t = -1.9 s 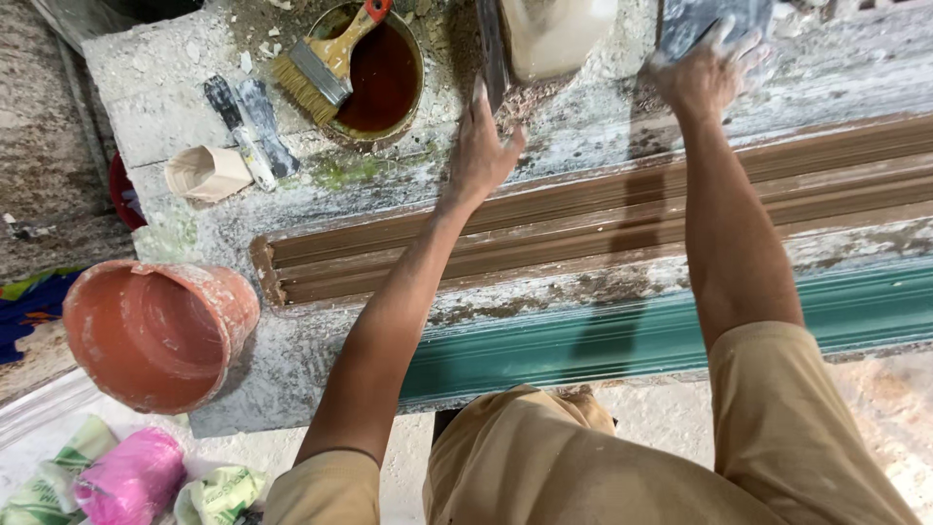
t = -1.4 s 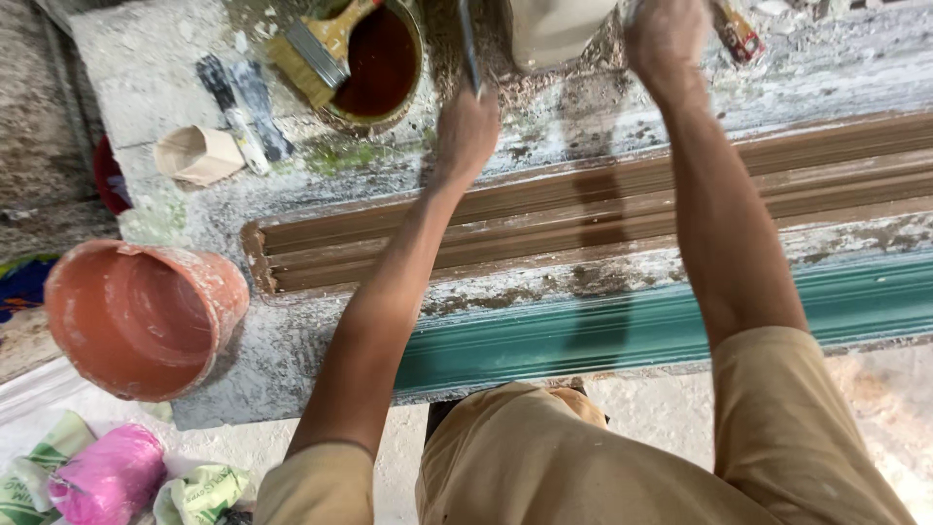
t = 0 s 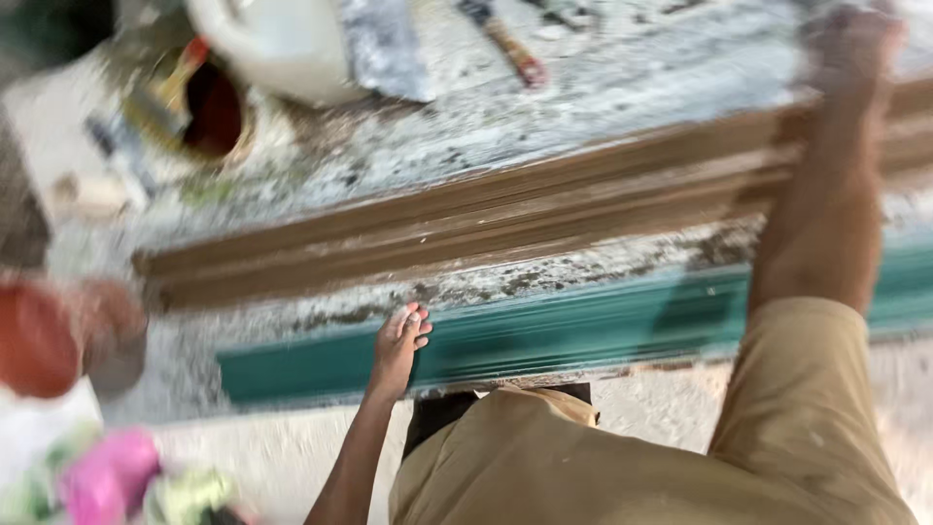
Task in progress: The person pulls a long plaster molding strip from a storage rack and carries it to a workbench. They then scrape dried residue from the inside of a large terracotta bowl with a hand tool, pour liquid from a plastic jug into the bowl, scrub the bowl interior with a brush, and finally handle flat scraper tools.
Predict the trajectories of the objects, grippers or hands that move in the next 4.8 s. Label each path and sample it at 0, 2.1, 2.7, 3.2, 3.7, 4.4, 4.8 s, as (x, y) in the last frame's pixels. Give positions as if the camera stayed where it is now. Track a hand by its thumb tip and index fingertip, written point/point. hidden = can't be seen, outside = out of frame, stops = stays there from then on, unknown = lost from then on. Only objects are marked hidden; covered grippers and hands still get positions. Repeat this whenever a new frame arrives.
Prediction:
terracotta-colored plastic bowl: (51, 335) (90, 284) (101, 288) (77, 313) (58, 421) (122, 460) (134, 461)
wide paintbrush with red-tipped handle: (166, 96) hidden hidden (270, 145) (94, 429) (170, 422) (217, 422)
left hand: (410, 319)/(413, 308) (68, 347)/(77, 328) (85, 344)/(101, 332) (67, 356)/(83, 333) (52, 418)/(63, 396) (113, 437)/(114, 414) (131, 459)/(129, 441)

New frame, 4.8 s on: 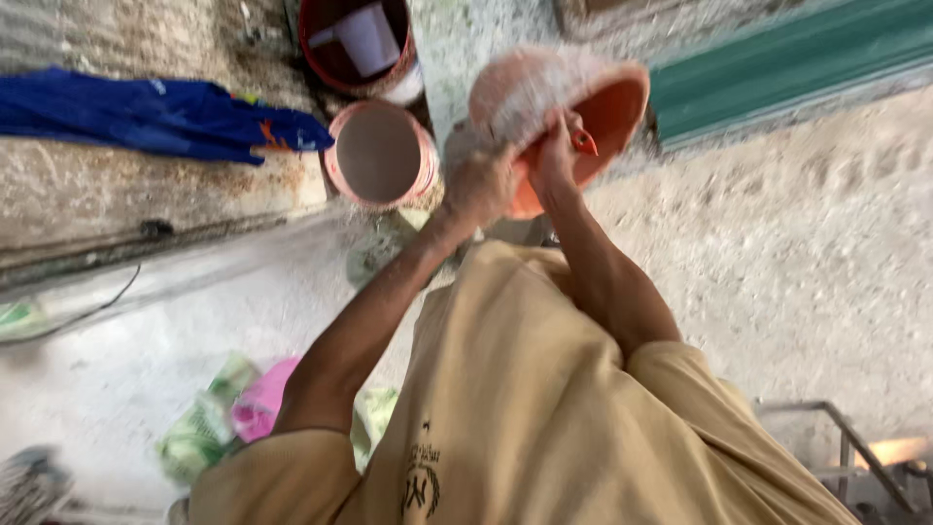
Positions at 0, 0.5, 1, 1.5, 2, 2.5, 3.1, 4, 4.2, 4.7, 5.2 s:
terracotta-colored plastic bowl: (558, 124) (528, 144) (532, 137) (515, 146) (514, 137) (537, 114) (514, 122) (517, 78) (502, 72) (507, 107) (533, 77)
wide paintbrush with red-tipped handle: (577, 137) (556, 180) (536, 219) (537, 166) (535, 193) (578, 139) (552, 130) (571, 90) (500, 88) (583, 122) (562, 149)
left hand: (507, 167)/(512, 135) (483, 214)/(471, 183) (473, 205)/(469, 212) (480, 212)/(454, 185) (478, 200)/(449, 180) (476, 172)/(472, 191) (479, 192)/(448, 168) (496, 161)/(464, 157) (476, 152)/(463, 146) (478, 188)/(442, 154) (476, 146)/(475, 158)
right hand: (524, 124)/(527, 107) (537, 139)/(539, 128) (555, 193)/(554, 195) (507, 159)/(514, 142) (544, 174)/(541, 164) (550, 142)/(555, 141) (535, 130)/(534, 115) (563, 103)/(558, 101) (517, 113)/(502, 95) (550, 124)/(552, 117) (578, 121)/(581, 126)

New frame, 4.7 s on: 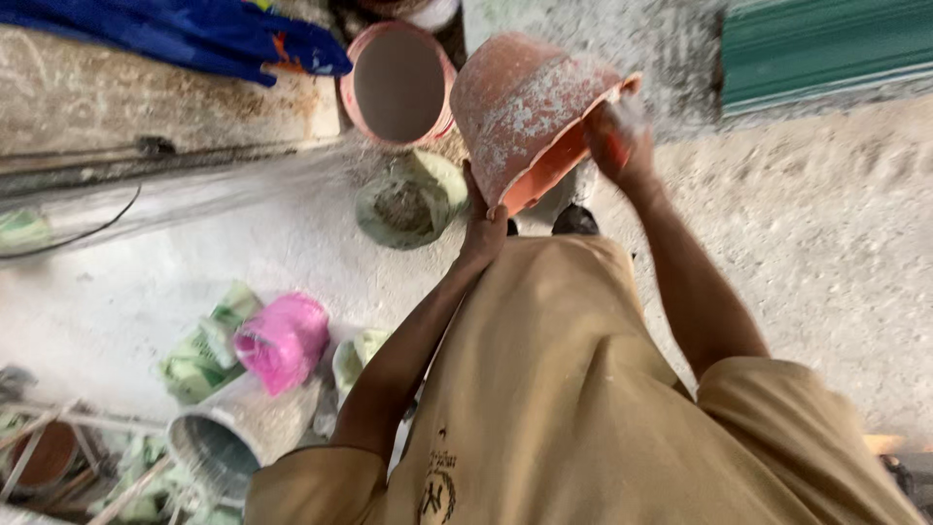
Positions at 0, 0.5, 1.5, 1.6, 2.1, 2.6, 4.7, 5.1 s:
terracotta-colored plastic bowl: (539, 121) (569, 90) (542, 120) (546, 114) (581, 100) (555, 113) (547, 18) outside
wide paintbrush with red-tipped handle: (615, 143) (591, 181) (603, 155) (576, 175) (623, 150) (587, 132) hidden hidden
left hand: (499, 202)/(465, 161) (502, 158)/(499, 167) (501, 195)/(464, 160) (505, 185)/(474, 154) (513, 163)/(507, 169) (515, 188)/(474, 149) (518, 105)/(489, 76) (443, 239)/(441, 225)
right hand: (580, 140)/(584, 133) (612, 156)/(615, 160) (578, 139)/(582, 133) (579, 155)/(578, 149) (606, 146)/(607, 155) (547, 133)/(544, 124) outside (533, 175)/(536, 166)

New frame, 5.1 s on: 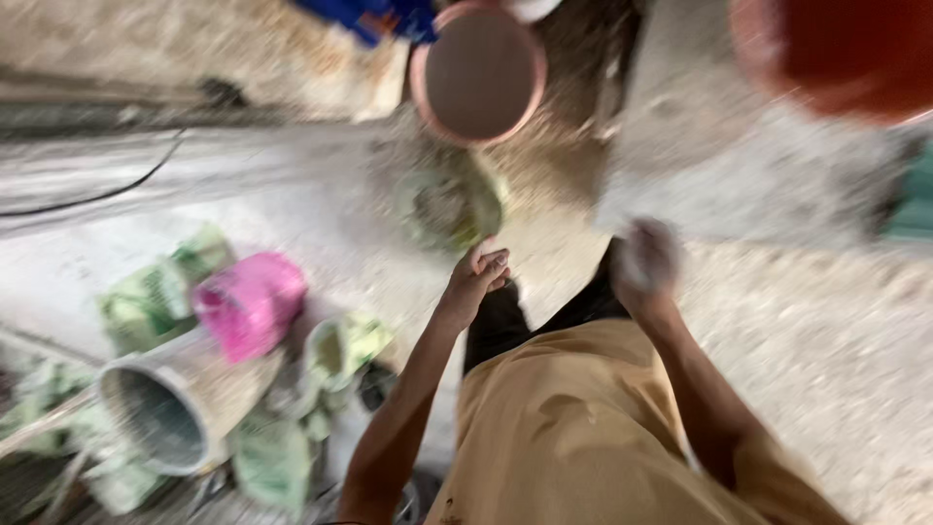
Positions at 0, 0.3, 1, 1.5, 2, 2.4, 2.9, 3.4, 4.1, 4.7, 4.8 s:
dark blue notched scraper: hidden hidden hidden hidden hidden (477, 101) (473, 60) (494, 73) (660, 200) stops
left hand: (498, 259)/(491, 238) (434, 286)/(435, 267) (440, 244)/(450, 238) (424, 240)/(433, 234) (438, 234)/(441, 231) (433, 220)/(433, 218) (435, 168)/(437, 164) (432, 224)/(428, 219) (382, 155)/(378, 177) outside outside
right hand: (633, 227)/(639, 218) (469, 143)/(480, 127) (472, 117)/(484, 111) (483, 110)/(492, 108) (478, 111)/(478, 114) (482, 125)/(488, 127) (482, 112)/(493, 93) (492, 114)/(503, 104) (711, 206)/(747, 215) (664, 284)/(677, 272) (569, 223)/(569, 214)

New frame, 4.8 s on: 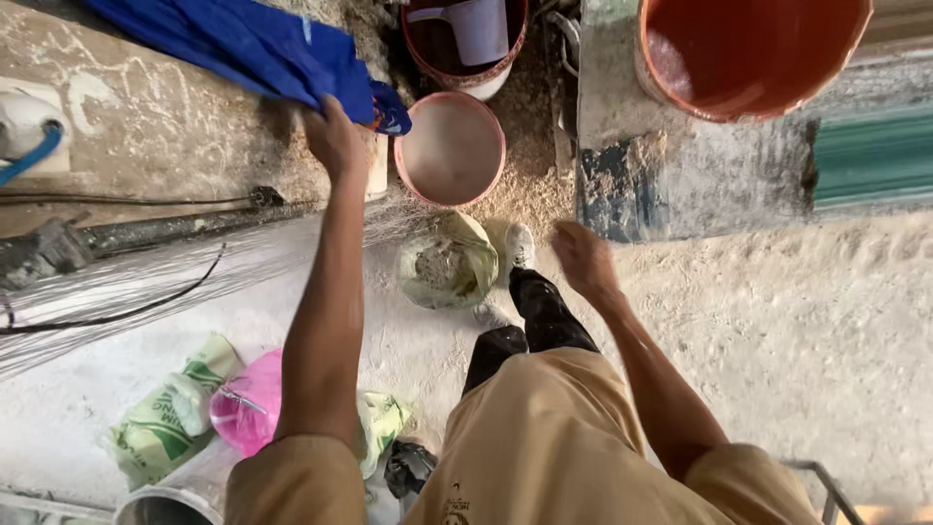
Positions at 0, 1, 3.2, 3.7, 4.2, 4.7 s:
terracotta-colored plastic bowl: (749, 47) (749, 47) (749, 47) (602, 9) hidden hidden
plaster-stained rectangular scraper: hidden hidden hidden outside (865, 190) (810, 125)
dark blue notched scraper: (621, 187) (621, 187) (621, 187) (621, 187) (621, 187) (645, 189)
left hand: (322, 94)/(332, 103) (423, 165)/(440, 157) (630, 220)/(612, 222) (593, 60)/(576, 65) (617, 213)/(560, 198) (636, 211)/(617, 216)
right hand: (558, 240)/(557, 233) (421, 241)/(416, 194) unknown

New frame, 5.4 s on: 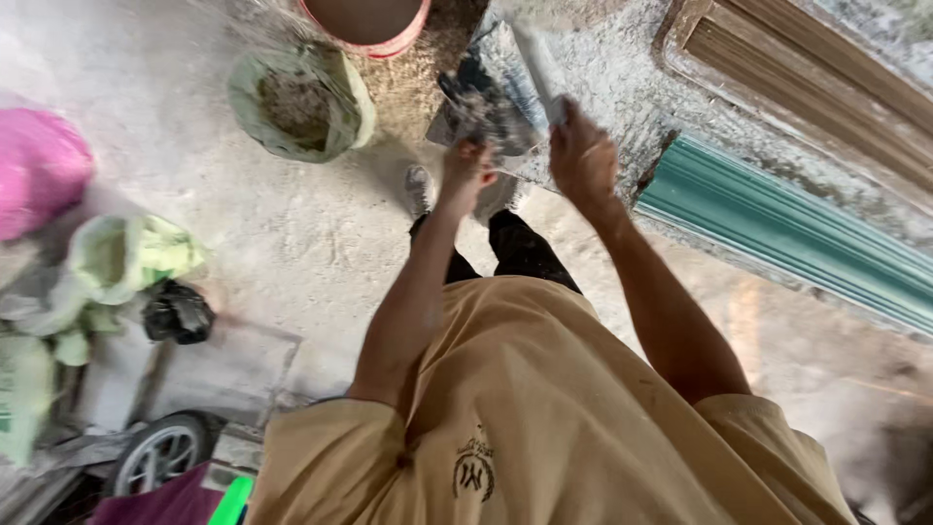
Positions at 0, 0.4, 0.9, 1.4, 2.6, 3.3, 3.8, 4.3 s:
plaster-stained rectangular scraper: (536, 70) (492, 98) (508, 121) (519, 95) hidden (492, 36) (460, 20) hidden
dark blue notched scraper: (488, 96) (501, 90) (472, 109) (475, 104) (350, 139) (303, 148) (286, 132) (334, 125)
left hand: (488, 130)/(488, 139) (515, 136)/(524, 134) (529, 155)/(532, 158) (523, 151)/(527, 158) (370, 201)/(373, 195) (347, 205)/(355, 208) (330, 185)/(340, 191) (365, 188)/(363, 196)
right hand: (558, 125)/(573, 95) (527, 140)/(522, 127) (525, 127)/(524, 119) (546, 139)/(538, 129) (570, 42)/(573, 19) (535, 67)/(538, 58) (481, 31)/(469, 13) (520, 17)/outside

